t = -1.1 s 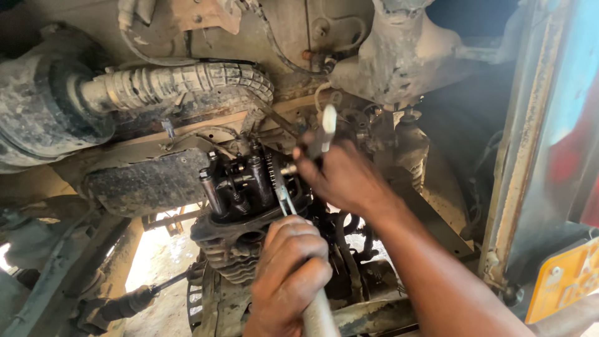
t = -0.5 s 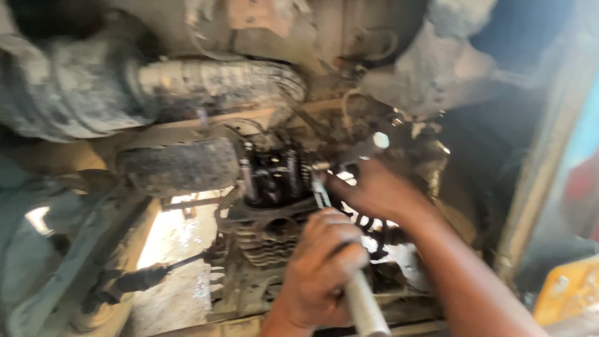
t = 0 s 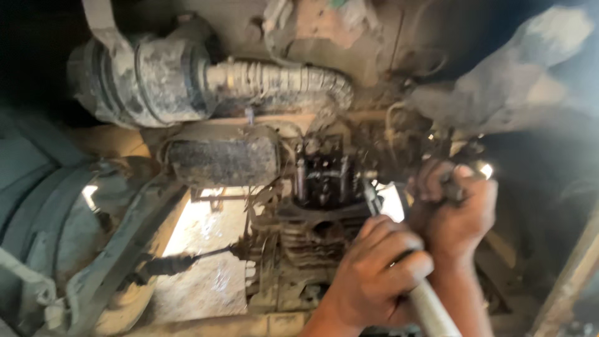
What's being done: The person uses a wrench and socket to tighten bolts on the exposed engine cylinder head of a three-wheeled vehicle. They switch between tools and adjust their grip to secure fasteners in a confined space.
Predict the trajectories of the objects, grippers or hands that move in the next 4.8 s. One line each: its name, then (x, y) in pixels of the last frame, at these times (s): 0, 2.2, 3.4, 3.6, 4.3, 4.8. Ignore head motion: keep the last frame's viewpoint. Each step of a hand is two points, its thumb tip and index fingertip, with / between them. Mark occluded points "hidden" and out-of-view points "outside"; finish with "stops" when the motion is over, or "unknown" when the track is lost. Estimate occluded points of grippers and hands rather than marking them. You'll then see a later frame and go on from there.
long silver-handled sprocket holding tool: (409, 276) (387, 252) stops
metal ratchet wrench: (435, 183) (434, 158) (440, 181) (429, 183) (410, 191) (401, 207)
grey metal extension pipe: hidden hidden (507, 214) (496, 212) (463, 231) (448, 266)
right hand: (466, 166)/(441, 192) outside (561, 172)/(513, 220) (587, 207)/(533, 248) (543, 238)/(505, 260) (477, 275)/(462, 283)

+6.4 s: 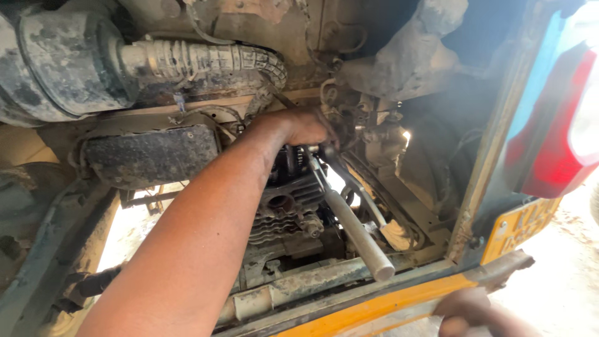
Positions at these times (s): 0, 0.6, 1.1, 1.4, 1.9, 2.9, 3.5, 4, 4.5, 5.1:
metal ratchet wrench: (356, 187) (356, 187) (358, 181) (355, 178) (373, 165) (341, 94) (336, 102) (344, 108) (337, 187) (336, 169)
left hand: (329, 142)/(338, 146) (323, 135)/(335, 143) (331, 127)/(338, 121) (329, 125)/(329, 122) (331, 122)/(327, 129) (327, 120)/(324, 117) (324, 125)/(321, 126) (322, 133)/(329, 133) (314, 131)/(334, 138) (327, 141)/(328, 133)
right hand: (442, 315)/(445, 313) (370, 205)/(374, 174) (332, 180)/(322, 142) (330, 169)/(322, 146) (343, 158)/(343, 145) (355, 17)/(347, 41) (351, 30)/(348, 51) (364, 45)/(360, 61) (350, 227)/(353, 233) (335, 160)/(344, 140)

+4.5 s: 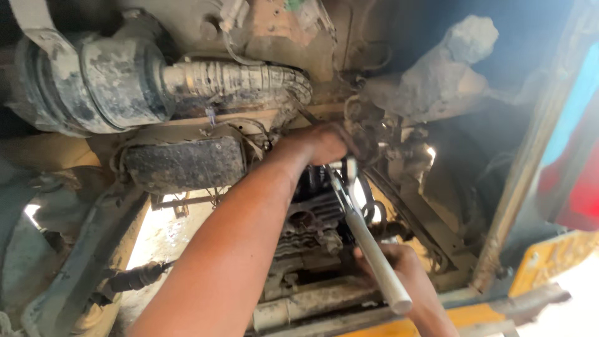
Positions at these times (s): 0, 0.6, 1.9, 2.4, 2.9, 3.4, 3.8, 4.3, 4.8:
metal ratchet wrench: (357, 206) (358, 186) hidden hidden hidden hidden hidden hidden hidden
left hand: (337, 147)/(357, 154) (350, 158)/(351, 150) (340, 144)/(335, 138) (331, 138)/(329, 133) (295, 137)/(289, 123) (287, 142)/(293, 146) (279, 139)/(290, 143) (272, 137)/(285, 141) (273, 138)/(285, 143)
right hand: (369, 246)/(371, 252) (357, 177)/(367, 156) (375, 166)/(369, 168) (340, 155)/(335, 153) (333, 154)/(338, 154) (340, 152)/(344, 156) (341, 155)/(345, 160) (341, 152)/(344, 163) (339, 154)/(345, 147)

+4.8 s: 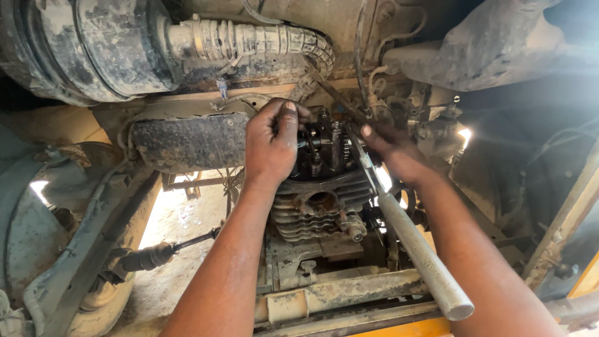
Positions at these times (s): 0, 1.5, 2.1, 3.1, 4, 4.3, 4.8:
right hand: (363, 132)/(369, 126) (367, 128)/(367, 133) (364, 125)/(367, 136) (364, 127)/(370, 125) (365, 132)/(363, 128) (364, 128)/(369, 141) (365, 130)/(371, 145)

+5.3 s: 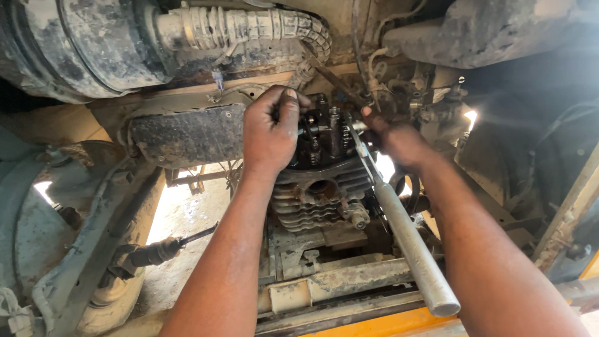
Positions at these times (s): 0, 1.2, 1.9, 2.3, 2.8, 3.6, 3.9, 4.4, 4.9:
right hand: (365, 114)/(370, 129) (370, 122)/(361, 119) (366, 114)/(367, 122) (368, 116)/(373, 129) (365, 120)/(366, 116) (368, 109)/(376, 123) (366, 116)/(367, 115) (365, 120)/(374, 113) (366, 131)/(370, 114)

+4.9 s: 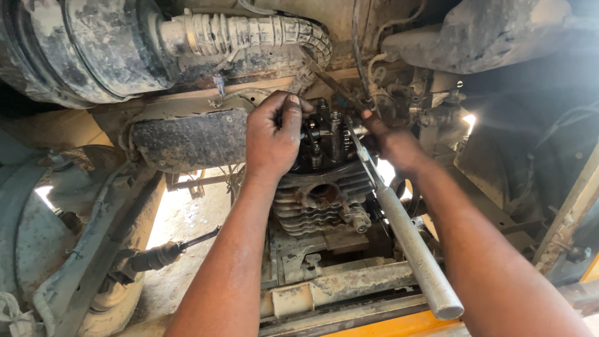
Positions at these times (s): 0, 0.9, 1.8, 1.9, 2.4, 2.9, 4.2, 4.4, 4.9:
left hand: (297, 102)/(306, 109) (296, 103)/(306, 109) (297, 102)/(306, 108) (297, 102)/(306, 108) (298, 103)/(307, 108) (315, 99)/(309, 96) (315, 98)/(310, 100) (312, 99)/(307, 98) (307, 93)/(305, 101)
right hand: (366, 135)/(370, 118) (368, 125)/(369, 121) (370, 115)/(374, 128) (367, 114)/(374, 140) (370, 116)/(371, 118) (367, 154)/(386, 134) outside outside (376, 103)/(382, 103)

